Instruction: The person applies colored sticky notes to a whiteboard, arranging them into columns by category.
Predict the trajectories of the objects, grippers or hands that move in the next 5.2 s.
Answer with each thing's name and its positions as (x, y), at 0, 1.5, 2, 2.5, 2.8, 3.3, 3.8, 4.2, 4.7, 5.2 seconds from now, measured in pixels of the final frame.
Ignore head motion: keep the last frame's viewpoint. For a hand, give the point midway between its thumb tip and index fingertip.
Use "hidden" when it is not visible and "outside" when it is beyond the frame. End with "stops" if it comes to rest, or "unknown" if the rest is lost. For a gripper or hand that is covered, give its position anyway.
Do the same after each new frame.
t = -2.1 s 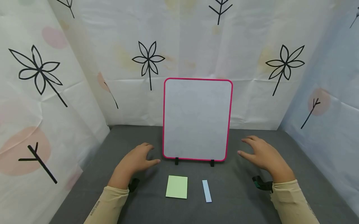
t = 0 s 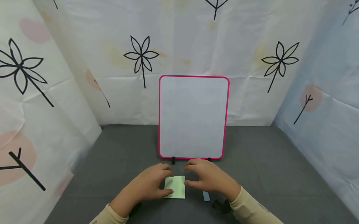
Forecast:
left hand: (172, 187) (172, 192) (171, 193) (171, 194) (171, 194) (171, 195) (171, 195) (171, 193) (170, 190) (169, 188)
right hand: (184, 179) (179, 192) (179, 194) (179, 194) (179, 193) (178, 194) (178, 194) (178, 193) (179, 189) (179, 189)

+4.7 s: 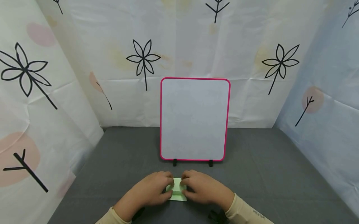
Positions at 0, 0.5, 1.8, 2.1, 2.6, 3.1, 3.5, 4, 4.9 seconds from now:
green square sticky note: (177, 186) (177, 186) (179, 186) (181, 185) (180, 182) (180, 181) (181, 180) (182, 178) (183, 175)
left hand: (172, 192) (170, 189) (178, 191) (176, 196) (172, 203) stops
right hand: (180, 191) (180, 191) (184, 188) (185, 186) (186, 184) (186, 183) (186, 182) (187, 180) (191, 176)

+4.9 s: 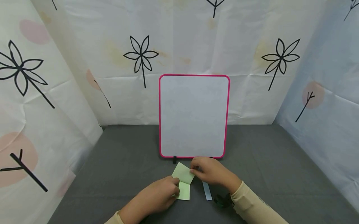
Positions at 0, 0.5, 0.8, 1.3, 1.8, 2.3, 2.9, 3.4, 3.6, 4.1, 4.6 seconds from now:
green square sticky note: (183, 173) (184, 172) (184, 171) (186, 168) (188, 161) (188, 156) (187, 148) (187, 133) (189, 129) (188, 117) (184, 99)
right hand: (191, 174) (192, 173) (193, 171) (196, 168) (195, 164) (196, 160) (195, 152) (196, 138) (198, 134) (197, 122) (193, 102)

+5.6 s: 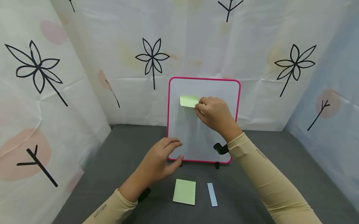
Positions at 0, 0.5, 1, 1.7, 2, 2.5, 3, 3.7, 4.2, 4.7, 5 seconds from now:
left hand: (182, 152) (183, 115) (185, 109) (185, 112) stops
right hand: (196, 108) (195, 111) (196, 113) (195, 115) (195, 113) (191, 106) (190, 105) (198, 104) (204, 103) (198, 104) (196, 106)

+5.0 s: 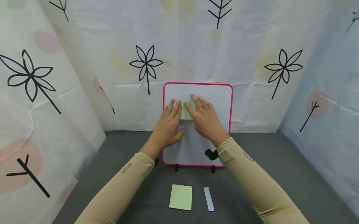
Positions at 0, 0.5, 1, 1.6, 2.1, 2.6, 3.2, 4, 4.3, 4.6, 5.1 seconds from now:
right hand: (190, 110) (199, 110) (201, 118) (197, 147) (195, 169) (190, 183) (186, 195) (185, 200) (184, 201) stops

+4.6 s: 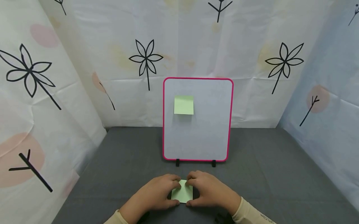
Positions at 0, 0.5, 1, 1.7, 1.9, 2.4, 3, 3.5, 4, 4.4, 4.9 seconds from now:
green square sticky note: (182, 192) (182, 191) (183, 188) (182, 187) (182, 187) (182, 185) (183, 184) (184, 185) (186, 183) stops
left hand: (179, 198) (180, 198) (179, 195) (178, 195) (178, 195) (176, 191) (175, 189) (179, 188) (180, 200) (179, 204) (179, 205)
right hand: (185, 198) (184, 197) (185, 192) (185, 195) (185, 194) (186, 191) (187, 190) (189, 186) stops

